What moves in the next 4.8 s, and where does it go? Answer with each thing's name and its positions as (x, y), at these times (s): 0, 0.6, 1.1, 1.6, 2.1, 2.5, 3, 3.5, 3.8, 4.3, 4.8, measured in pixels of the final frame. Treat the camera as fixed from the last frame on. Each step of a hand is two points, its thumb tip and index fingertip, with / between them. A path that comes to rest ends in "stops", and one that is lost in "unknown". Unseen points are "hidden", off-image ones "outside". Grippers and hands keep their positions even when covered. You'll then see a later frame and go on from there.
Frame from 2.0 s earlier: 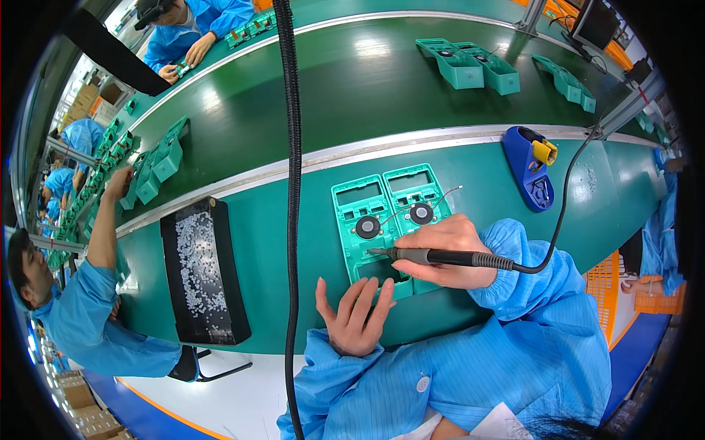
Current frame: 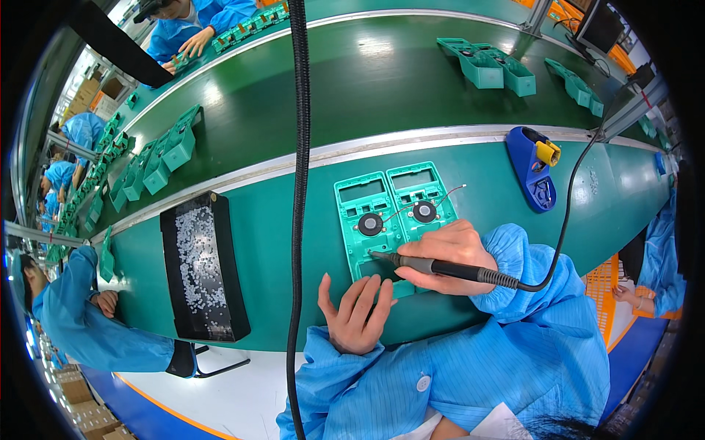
soldering iron: (443, 267) (458, 255) (511, 236) (528, 233) (542, 207) (531, 203) (515, 219) (506, 212) (498, 210) (496, 199) (501, 203)
green plastic housing with speaker: (371, 231) (371, 231) (387, 229) (395, 219) (374, 84) (382, 76) stops
green plastic housing with speaker: (425, 218) (425, 218) (425, 218) (440, 220) (425, 91) (443, 67) stops
green plastic housing with speaker: (157, 167) (157, 167) (157, 167) (157, 167) (157, 167) (157, 167) (157, 167) (157, 167) (164, 135) (175, 141) (239, 249)
green plastic housing with speaker: (180, 143) (180, 143) (180, 143) (180, 143) (180, 143) (180, 143) (180, 143) (180, 143) (192, 123) (213, 130) (323, 229)
right hand: (404, 273)/(405, 256) (422, 262)/(424, 241) (474, 232)/(482, 197) (500, 220)/(513, 189) (523, 207)/(533, 179) (521, 214)/(526, 185) (501, 222)/(504, 198) (493, 219)/(497, 195) (487, 219)/(490, 193) (491, 210)/(492, 184) (494, 207)/(495, 180)

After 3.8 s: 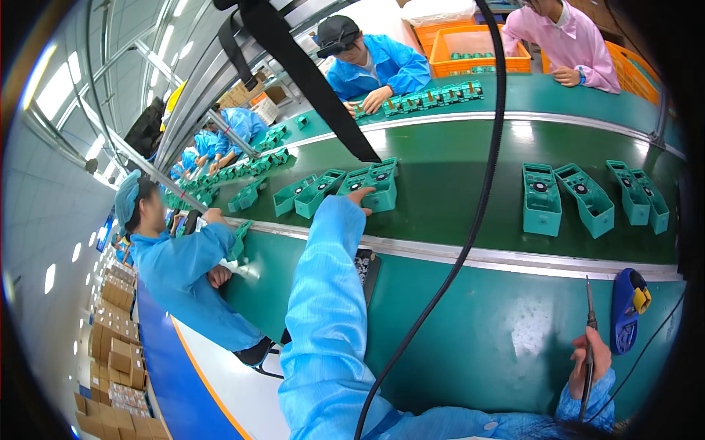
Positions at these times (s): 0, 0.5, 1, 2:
green plastic housing with speaker: (354, 184) (376, 200) (412, 312) (453, 368)
green plastic housing with speaker: (381, 185) (409, 205) (472, 319) (508, 361)
left hand: (369, 214)/(368, 187) (407, 217)/(403, 207) (452, 337)/(450, 323) (496, 393)/(509, 374)
right hand: (578, 352)/(590, 330) (585, 345)/(595, 321) (587, 343)/(598, 319) (591, 337)/(602, 312)

